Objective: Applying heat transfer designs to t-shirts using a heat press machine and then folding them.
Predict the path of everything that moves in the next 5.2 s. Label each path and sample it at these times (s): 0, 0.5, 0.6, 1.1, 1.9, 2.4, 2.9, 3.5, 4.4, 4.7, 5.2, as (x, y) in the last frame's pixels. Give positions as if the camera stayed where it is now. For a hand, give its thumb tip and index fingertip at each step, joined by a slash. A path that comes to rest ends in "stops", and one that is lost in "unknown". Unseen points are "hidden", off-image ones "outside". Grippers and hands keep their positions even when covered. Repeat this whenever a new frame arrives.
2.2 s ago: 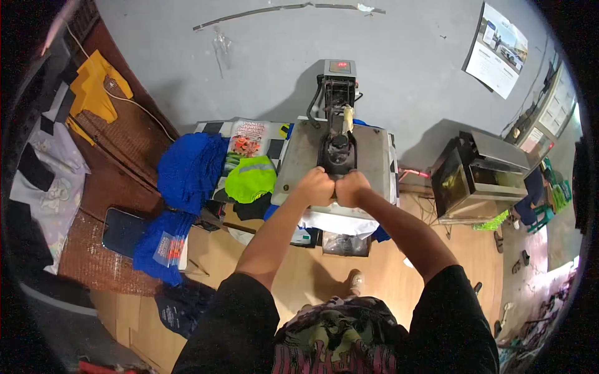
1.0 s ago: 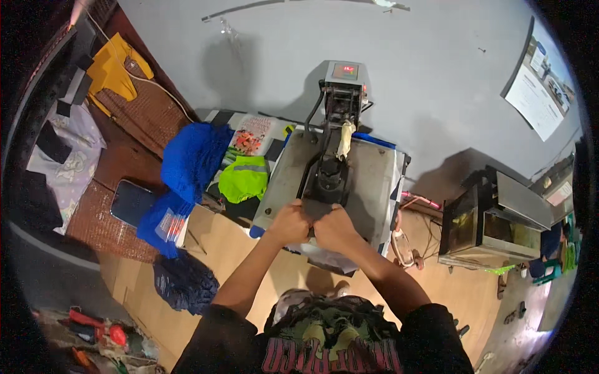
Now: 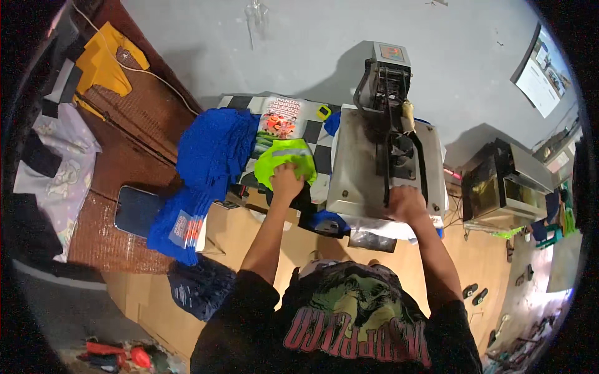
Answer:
heat press upper platen with lever handle: (393, 164) (394, 169) (395, 169) (386, 162) (383, 159) (394, 170) (399, 162) (388, 165) (409, 141) (408, 129) (400, 113)
neon yellow reflective cloth: (285, 164) (282, 162) (283, 154) (354, 168) (348, 178) (351, 178) (348, 179) (281, 160) stops
left hand: (304, 177)/(296, 164) (292, 174)/(289, 163) (280, 165)/(279, 155) (353, 199)/(355, 179) (369, 177)/(353, 156) (375, 180)/(359, 158) (365, 175)/(350, 161) (355, 143)/(353, 132) (436, 30)/(439, 16) outside outside
right hand: (385, 214)/(393, 201) (393, 207)/(399, 201) (398, 210)/(403, 207) (390, 206)/(393, 204) (386, 213)/(390, 205) (390, 217)/(397, 214) (401, 205)/(409, 200) (404, 196)/(409, 193) (452, 46)/(454, 28) outside outside

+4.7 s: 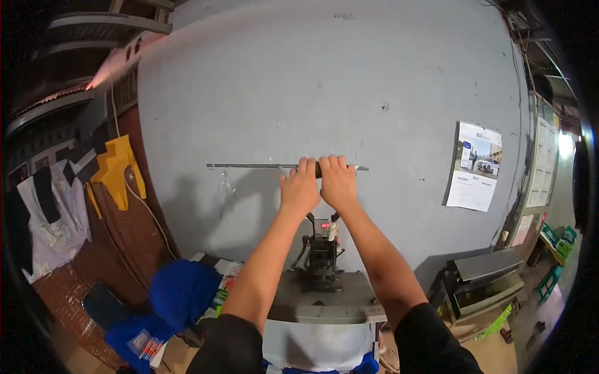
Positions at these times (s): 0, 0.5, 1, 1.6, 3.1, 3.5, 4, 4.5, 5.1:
white protective sheet: (316, 344) (316, 344) (316, 344) (316, 344) (278, 345) (240, 322) (229, 297) (223, 298) (219, 299)
blue t-shirt with cartoon transfer: (368, 364) (368, 364) (368, 364) (368, 364) (368, 364) (368, 364) (368, 364) (368, 364) (321, 331)
left hand: (311, 184)/(310, 163) (311, 163)/(314, 142) (318, 165)/(317, 143) (307, 184)/(304, 151) (237, 341)/(233, 339) (205, 298)/(201, 290) (201, 280)/(200, 273) (223, 314)/(222, 310) (262, 325)/(274, 330)
right hand: (328, 178)/(324, 165) (329, 158)/(327, 143) (329, 159)/(327, 141) (325, 182)/(322, 146) (317, 367)/(317, 369) (276, 351)/(286, 350) (226, 331)/(238, 322) (230, 328)/(241, 318) (383, 333)/(384, 335)

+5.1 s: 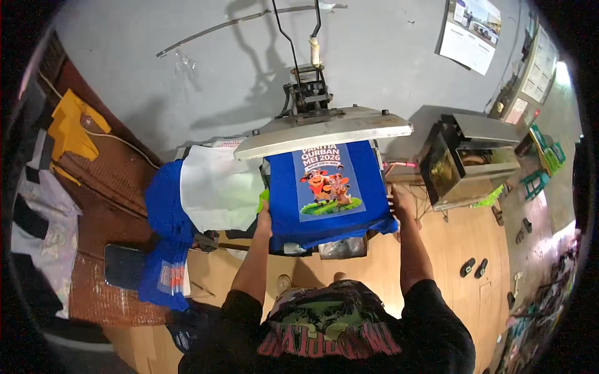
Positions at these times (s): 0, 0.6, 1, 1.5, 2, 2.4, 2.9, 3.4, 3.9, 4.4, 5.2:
blue t-shirt with cartoon transfer: (328, 190) (324, 187) (312, 220) (268, 298) (144, 281) (145, 241) (135, 267) (149, 268) (153, 278) stops
plain blue t-shirt: (167, 198) (167, 198) (167, 198) (167, 198) (167, 198) (167, 198) (167, 198) (167, 198) (167, 198) (165, 204) (146, 266)
left hand: (265, 199)/(279, 201) (235, 193)/(241, 188) (189, 241)/(188, 240) (228, 344)/(228, 329) (189, 314)/(186, 309) (153, 296)/(158, 296) (104, 300)/(108, 300) (145, 315)/(149, 319) (157, 265)/(160, 266) (155, 270)/(158, 267) (120, 241)/(131, 234)
right hand: (391, 186)/(392, 189) (413, 165)/(404, 162) (470, 195)/(459, 168) (243, 249)/(243, 236) (116, 226)/(118, 226) (97, 205)/(100, 206) (113, 210)/(118, 211) (152, 233)/(153, 230) (159, 223)/(154, 210) (155, 197)/(157, 189) (155, 249)/(169, 253)

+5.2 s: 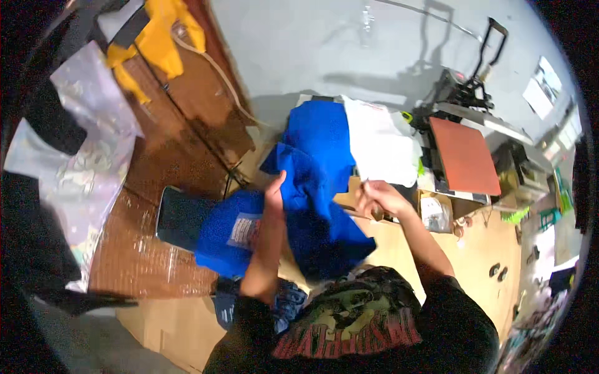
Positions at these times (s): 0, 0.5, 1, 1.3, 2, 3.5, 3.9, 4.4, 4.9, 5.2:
plain blue t-shirt: (314, 210) (424, 199) (498, 193) (519, 191) (519, 200) (518, 158) (514, 161) (492, 175) (477, 180) (471, 167)
left hand: (283, 170)/(302, 163) (415, 178)/(413, 167) (473, 178)/(472, 172) (480, 163)/(476, 154) (498, 142)/(493, 137) (477, 101)/(472, 97) (477, 88)/(471, 88) (450, 165)/(454, 158) (437, 163)/(432, 156) (427, 138)/(423, 130)
right hand: (362, 185)/(353, 196) (447, 172)/(437, 164) (513, 189)/(512, 188) (539, 188)/(539, 183) (544, 199)/(547, 192) (546, 150)/(549, 150) (542, 135)/(543, 136) (521, 175)/(520, 175) (508, 178)/(508, 175) (499, 157)/(501, 150)

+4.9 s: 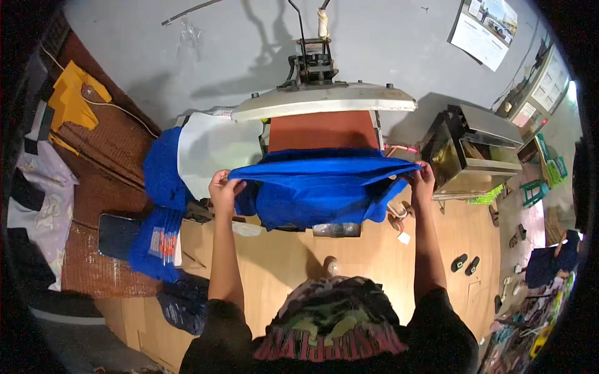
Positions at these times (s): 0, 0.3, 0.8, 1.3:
plain blue t-shirt: (320, 185) (319, 166) (324, 179) (327, 181)
left hand: (236, 176)/(232, 169) (245, 144)/(237, 136) (263, 112)/(256, 106) (265, 115)/(257, 107)
right hand: (411, 168)/(412, 163) (389, 138)/(393, 127) (379, 112)/(382, 104) (376, 115)/(378, 108)

